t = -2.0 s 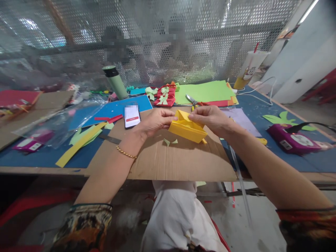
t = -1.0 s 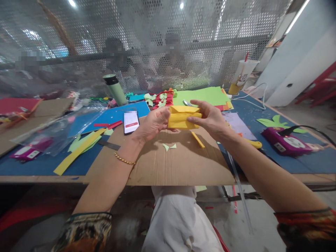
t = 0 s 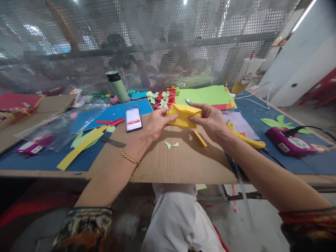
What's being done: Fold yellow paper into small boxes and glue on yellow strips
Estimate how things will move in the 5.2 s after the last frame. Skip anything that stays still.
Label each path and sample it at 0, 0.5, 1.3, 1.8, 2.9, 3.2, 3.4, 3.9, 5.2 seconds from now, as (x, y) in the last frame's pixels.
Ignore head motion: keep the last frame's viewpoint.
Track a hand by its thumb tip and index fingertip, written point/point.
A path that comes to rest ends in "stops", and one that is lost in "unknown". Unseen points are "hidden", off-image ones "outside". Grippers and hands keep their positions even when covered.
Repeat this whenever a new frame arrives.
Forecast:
folded yellow paper box: (184, 115) (182, 117) (182, 124) (185, 127) (180, 118) (180, 123) stops
left hand: (180, 116)/(178, 112) (182, 118)/(179, 113) (182, 121)/(181, 118) (186, 120)/(189, 122) (177, 116)/(176, 111) (182, 122)/(179, 112) (180, 118)/(177, 114) (178, 118)/(175, 113) (175, 116)/(175, 113)
right hand: (186, 119)/(189, 106) (185, 120)/(186, 107) (187, 112)/(185, 117) (184, 121)/(179, 117) (186, 117)/(191, 120) (187, 121)/(188, 121) (185, 119)/(187, 120) (181, 115)/(184, 123) (188, 118)/(195, 120)

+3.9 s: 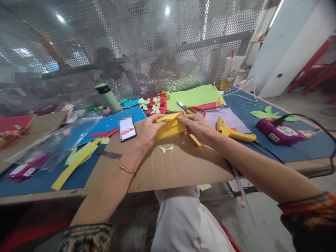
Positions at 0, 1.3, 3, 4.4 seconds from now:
folded yellow paper box: (171, 126) (170, 126) (170, 116) (176, 121)
right hand: (171, 119)/(177, 126) (180, 120)/(187, 122) (176, 112)/(182, 117) (176, 122)/(178, 119)

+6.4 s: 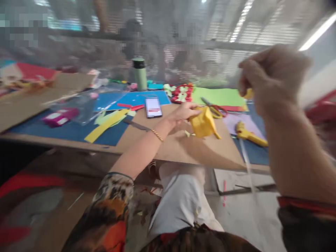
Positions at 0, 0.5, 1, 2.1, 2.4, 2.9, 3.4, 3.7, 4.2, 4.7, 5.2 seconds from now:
folded yellow paper box: (203, 122) (190, 123) stops
long yellow paper strip: (106, 125) (106, 125) (106, 125) (116, 120) (148, 122) (202, 154) stops
left hand: (202, 113)/(205, 112) (174, 114)/(175, 109) (118, 126)/(112, 124) (108, 120)/(112, 123) (139, 122)/(143, 126) (185, 153)/(183, 154) (172, 147)/(172, 152) (172, 146)/(171, 150) (174, 146)/(171, 151) (170, 147)/(171, 145) (173, 157)/(175, 148)
right hand: (239, 66)/(246, 70) (216, 110)/(224, 117) unknown

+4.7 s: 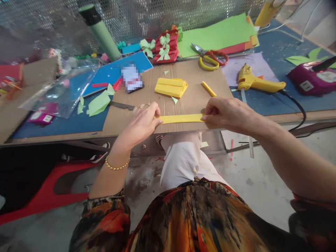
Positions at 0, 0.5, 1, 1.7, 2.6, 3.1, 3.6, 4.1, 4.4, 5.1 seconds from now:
left hand: (158, 120)/(158, 118) (161, 130)/(163, 121) (175, 136)/(166, 119) (175, 138)/(182, 118) (175, 140)/(173, 117) (171, 134)/(163, 116) (165, 123)/(166, 125) (167, 120)/(167, 125) (165, 115)/(167, 121) (165, 112)/(166, 116)
right hand: (204, 117)/(206, 117) (209, 116)/(211, 117) (215, 115)/(212, 118) (179, 143)/(183, 119) (186, 143)/(185, 119) (188, 138)/(186, 121) (202, 126)/(199, 128) (200, 117)/(200, 124) (197, 113)/(198, 119) (199, 110)/(198, 115)

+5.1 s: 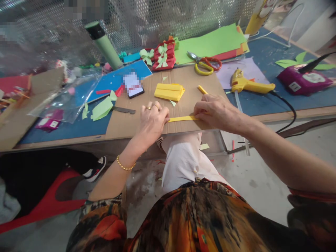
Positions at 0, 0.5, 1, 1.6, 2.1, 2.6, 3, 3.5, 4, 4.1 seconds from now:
long yellow paper strip: (182, 118) (182, 117) (183, 116) (184, 115) (188, 113) (186, 116) (186, 116) (187, 116) stops
left hand: (164, 115)/(165, 119) (181, 137)/(170, 121) (184, 137)/(173, 117) (184, 140)/(185, 116) (180, 137)/(182, 116) (185, 139)/(184, 115) (180, 132)/(179, 119) (178, 134)/(179, 117) (170, 132)/(165, 111) (172, 131)/(166, 111)
right hand: (196, 112)/(196, 116) (202, 122)/(202, 124) (199, 127)/(201, 124) (198, 127)/(203, 120) (187, 144)/(193, 120) (189, 141)/(194, 116) (177, 146)/(178, 121) (178, 140)/(184, 120) (184, 135)/(184, 120) (184, 133)/(183, 120)

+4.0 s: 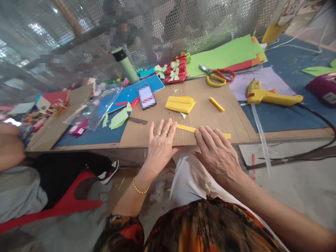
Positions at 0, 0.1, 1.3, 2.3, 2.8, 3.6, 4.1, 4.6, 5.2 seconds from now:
folded yellow paper box: (180, 104) (180, 104) (180, 104) (180, 104) (180, 104) (179, 93) (165, 75) (170, 80) (170, 84)
long yellow paper strip: (197, 131) (197, 130) (201, 132) (182, 145) (166, 143) (172, 125) stops
left hand: (180, 142)/(175, 121) (182, 141)/(176, 121) (190, 144)/(192, 123) (172, 144)/(171, 133) (165, 138)/(160, 123) (158, 98)/(152, 89) (169, 82)/(170, 80) (174, 83)/(175, 82) (172, 86)/(174, 81)
right hand: (195, 147)/(194, 131) (194, 145)/(194, 131) (219, 157)/(216, 140) (210, 142)/(213, 144) (194, 94)/(190, 95) (191, 84)/(186, 80) (183, 66)/(182, 53) (178, 85)/(185, 81) (187, 85)/(182, 78)

